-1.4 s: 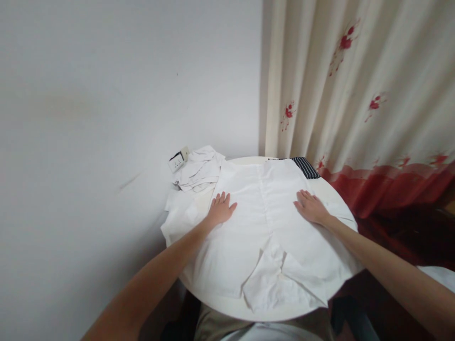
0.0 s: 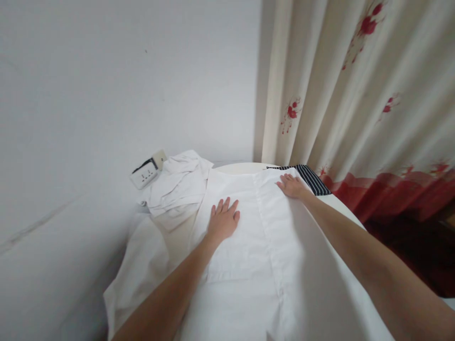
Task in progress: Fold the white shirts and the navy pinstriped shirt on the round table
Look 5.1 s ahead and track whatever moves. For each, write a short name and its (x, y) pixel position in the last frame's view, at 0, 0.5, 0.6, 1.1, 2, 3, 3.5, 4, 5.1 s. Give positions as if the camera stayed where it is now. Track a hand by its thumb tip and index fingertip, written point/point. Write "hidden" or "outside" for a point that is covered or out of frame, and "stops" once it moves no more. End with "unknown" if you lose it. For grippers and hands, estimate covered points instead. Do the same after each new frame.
left hand: (237, 213)/(237, 201) (238, 213)/(237, 202) (238, 213)/(237, 202) (238, 215)/(237, 204) (251, 224)/(253, 210) (245, 219)/(243, 206) (235, 214)/(231, 203) (234, 215)/(231, 204) (122, 267)/(124, 259)
right hand: (277, 183)/(280, 178) (278, 180)/(282, 173) (270, 186)/(273, 178) (255, 208)/(251, 196) (259, 203)/(264, 193) (260, 207)/(257, 193) (257, 210)/(261, 199) (249, 215)/(246, 201) (251, 219)/(248, 210)

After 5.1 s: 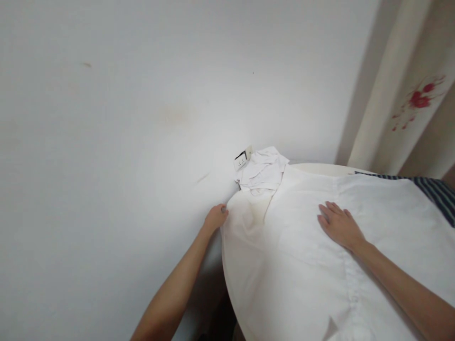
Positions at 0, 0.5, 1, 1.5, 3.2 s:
left hand: (226, 210)/(227, 206) (217, 211)/(218, 200) (284, 224)/(304, 227) (260, 236)/(262, 215) (268, 238)/(276, 225)

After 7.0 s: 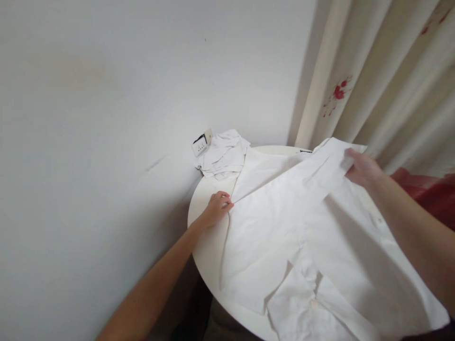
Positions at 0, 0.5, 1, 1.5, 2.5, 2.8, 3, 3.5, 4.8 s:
left hand: (232, 204)/(231, 207) (230, 203)/(228, 205) (256, 220)/(258, 204) (250, 229)/(253, 212) (258, 242)/(269, 223) (257, 244)/(267, 224) (250, 256)/(263, 238) (238, 285)/(250, 254) (243, 273)/(254, 249)
right hand: (346, 150)/(337, 151) (339, 174)/(339, 174) (299, 180)/(299, 174) (299, 182)/(312, 170) (311, 179)/(314, 169) stops

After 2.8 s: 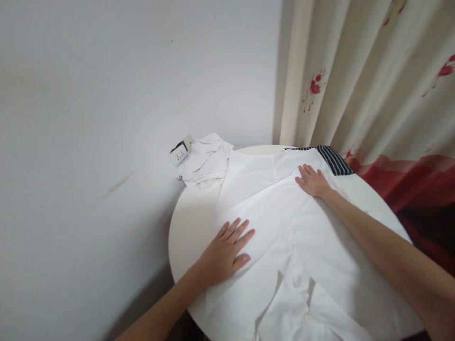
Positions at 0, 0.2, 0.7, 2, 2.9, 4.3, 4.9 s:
left hand: (246, 257)/(255, 234) (239, 273)/(252, 250) (225, 313)/(237, 273) (232, 295)/(242, 264) (233, 230)/(230, 214) (235, 211)/(235, 201) (242, 204)/(246, 192)

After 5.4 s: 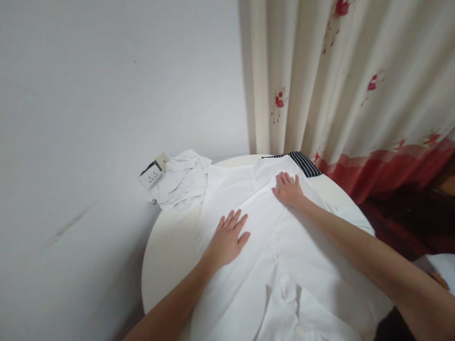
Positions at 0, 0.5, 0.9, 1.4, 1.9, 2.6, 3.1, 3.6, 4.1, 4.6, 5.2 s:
white long-sleeved collared shirt: (272, 236) (272, 236) (272, 236) (272, 236) (272, 236) (282, 238) (273, 238) (275, 240) (276, 240) (281, 251) (270, 243)
left hand: (247, 234)/(247, 217) (246, 232)/(242, 214) (245, 230)/(242, 214) (242, 227)/(240, 212) (241, 227)/(238, 211) (243, 228)/(240, 212) (244, 229)/(241, 213) (245, 229)/(242, 214) (244, 228)/(242, 214) (244, 227)/(244, 214) (238, 222)/(236, 200)
right hand: (275, 188)/(277, 175) (275, 198)/(275, 187) (334, 198)/(329, 187) (376, 224)/(365, 219) (379, 235)/(368, 234) (397, 206)/(391, 209) (299, 210)/(295, 214) (369, 226)/(363, 218) (369, 236)/(361, 221) (356, 209)/(347, 209) (294, 186)/(293, 185)

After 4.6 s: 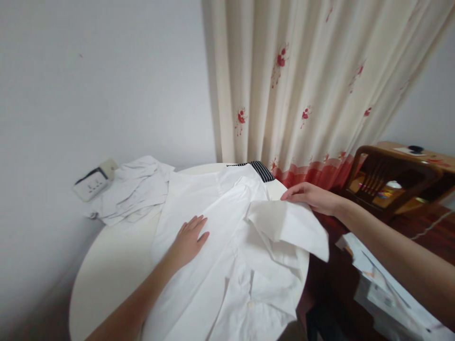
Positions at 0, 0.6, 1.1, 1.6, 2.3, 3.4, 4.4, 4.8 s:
left hand: (206, 232)/(208, 220) (199, 225)/(199, 206) (200, 227)/(204, 218) unknown
right hand: (287, 200)/(283, 202) (248, 188)/(248, 187) (262, 187)/(260, 184) (254, 206)/(252, 206) (265, 196)/(269, 205) (313, 261)/(308, 261) (272, 199)/(276, 200) (277, 207)/(271, 200)

